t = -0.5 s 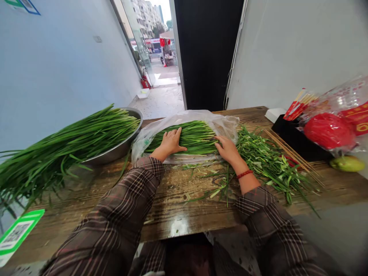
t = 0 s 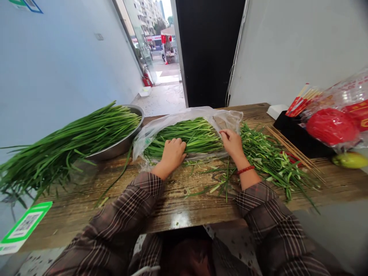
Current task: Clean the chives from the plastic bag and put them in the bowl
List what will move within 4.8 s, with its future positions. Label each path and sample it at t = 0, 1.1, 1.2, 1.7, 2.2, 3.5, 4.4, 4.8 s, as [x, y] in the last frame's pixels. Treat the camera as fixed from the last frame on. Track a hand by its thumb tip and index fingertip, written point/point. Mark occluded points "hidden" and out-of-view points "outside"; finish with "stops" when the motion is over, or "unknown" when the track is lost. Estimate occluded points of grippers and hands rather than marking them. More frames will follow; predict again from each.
small bunch of pale-stemmed chives: hidden [178, 159] [183, 162] [175, 152] [167, 153] [176, 155] [170, 154] [184, 162]
left hand: [185, 154]/[184, 149] [182, 161]/[183, 151] [186, 163]/[188, 159] [175, 156]/[176, 157] [170, 153]/[175, 151] [179, 157]/[179, 162] [176, 154]/[179, 154] [189, 163]/[189, 168]
right hand: [222, 134]/[218, 133] [196, 153]/[193, 155] [193, 157]/[192, 159] [214, 138]/[216, 141] [212, 141]/[210, 142] [215, 139]/[211, 136] [201, 154]/[201, 155] [196, 155]/[194, 154]

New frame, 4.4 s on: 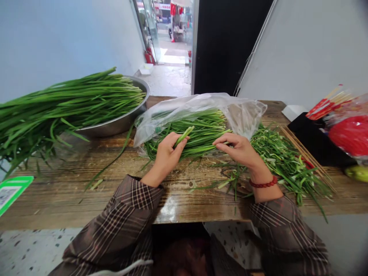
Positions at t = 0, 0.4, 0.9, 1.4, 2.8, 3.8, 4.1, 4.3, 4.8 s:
small bunch of pale-stemmed chives: [179, 140] [195, 151] [189, 147] [190, 148] [181, 140] [190, 145] [194, 150] [192, 148] [195, 150]
left hand: [187, 140]/[189, 141] [200, 154]/[198, 159] [196, 147]/[193, 156] [197, 148]/[194, 158] [189, 142]/[191, 140] [195, 145]/[199, 145] [201, 151]/[198, 161] [201, 148]/[195, 161] [202, 152]/[197, 161]
right hand: [216, 145]/[214, 146] [211, 146]/[207, 143] [232, 131]/[226, 130] [209, 146]/[206, 147] [236, 128]/[230, 124] [223, 135]/[225, 139] [220, 137]/[221, 144] [208, 146]/[209, 138] [204, 151]/[206, 139]

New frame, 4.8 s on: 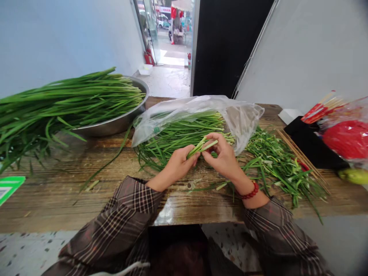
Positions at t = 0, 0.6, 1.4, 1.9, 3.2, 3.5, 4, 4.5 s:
small bunch of pale-stemmed chives: [194, 151] [190, 151] [191, 151] [189, 150] hidden [183, 146] [197, 157] [190, 151]
left hand: [201, 153]/[195, 162] [197, 152]/[193, 159] [193, 153]/[193, 155] [196, 151]/[196, 154] unknown
right hand: [203, 153]/[205, 140] [212, 153]/[209, 155] [226, 133]/[223, 138] [214, 145]/[213, 138] [222, 147]/[221, 150] [215, 149]/[214, 152] [206, 152]/[205, 151] [213, 145]/[211, 147]

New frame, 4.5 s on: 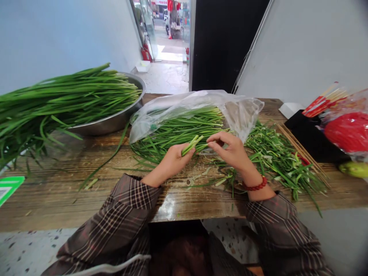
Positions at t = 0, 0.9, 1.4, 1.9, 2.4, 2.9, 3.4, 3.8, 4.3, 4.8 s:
small bunch of pale-stemmed chives: [188, 148] [177, 149] [171, 139] [187, 145] [175, 139] [168, 135] [189, 148] [189, 149] [187, 147] [182, 142]
left hand: [196, 149]/[188, 160] [182, 144]/[182, 135] [179, 136]/[183, 131] [188, 148]/[186, 152] [185, 140]/[182, 144] [179, 134]/[181, 134] [196, 150]/[194, 156] [194, 149]/[189, 156] [194, 149]/[187, 156] [191, 145]/[184, 150]
right hand: [211, 141]/[210, 143] [220, 130]/[218, 122] [214, 136]/[211, 135] [239, 121]/[232, 125] [218, 133]/[215, 134] [220, 134]/[221, 129] [207, 144]/[206, 135] [208, 148]/[205, 127] [204, 146]/[205, 149] [238, 121]/[231, 125]

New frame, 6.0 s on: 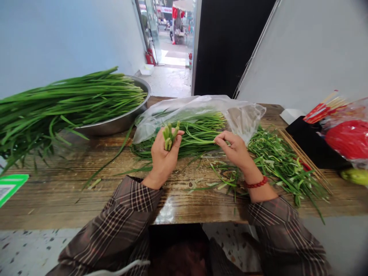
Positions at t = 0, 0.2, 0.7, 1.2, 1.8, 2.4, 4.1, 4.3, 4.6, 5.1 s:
small bunch of pale-stemmed chives: [169, 140] [180, 143] [194, 151] [191, 150] [190, 148] [194, 151] [185, 149] [184, 148] [184, 148] [184, 144]
left hand: [180, 136]/[182, 134] [188, 141]/[190, 137] [195, 153]/[194, 153] [195, 150]/[192, 155] [197, 149]/[194, 157] [200, 153]/[197, 156] [188, 153]/[189, 148] [188, 152]/[188, 148] [188, 151]/[188, 147] [188, 149]/[187, 147]
right hand: [216, 140]/[216, 145] [212, 144]/[212, 148] [213, 144]/[210, 144] [229, 130]/[225, 139] [210, 143]/[211, 150] [211, 138]/[210, 144] [256, 206]/[263, 206] [255, 207]/[261, 206] unknown

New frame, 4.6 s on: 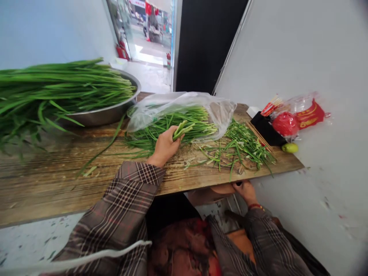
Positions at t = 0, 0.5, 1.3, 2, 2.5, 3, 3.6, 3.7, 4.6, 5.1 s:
small bunch of pale-stemmed chives: [178, 133] [177, 130] [176, 129] [177, 129] [177, 128] [177, 129] [178, 131] [177, 134] [176, 133] [166, 131]
left hand: [182, 135]/[181, 132] [182, 134]/[180, 133] [182, 133]/[180, 133] [181, 132]/[178, 133] [182, 132]/[179, 133] [182, 133]/[180, 132] [181, 134]/[178, 136] [180, 136]/[179, 137] [178, 136]/[179, 138] [165, 131]/[171, 128]

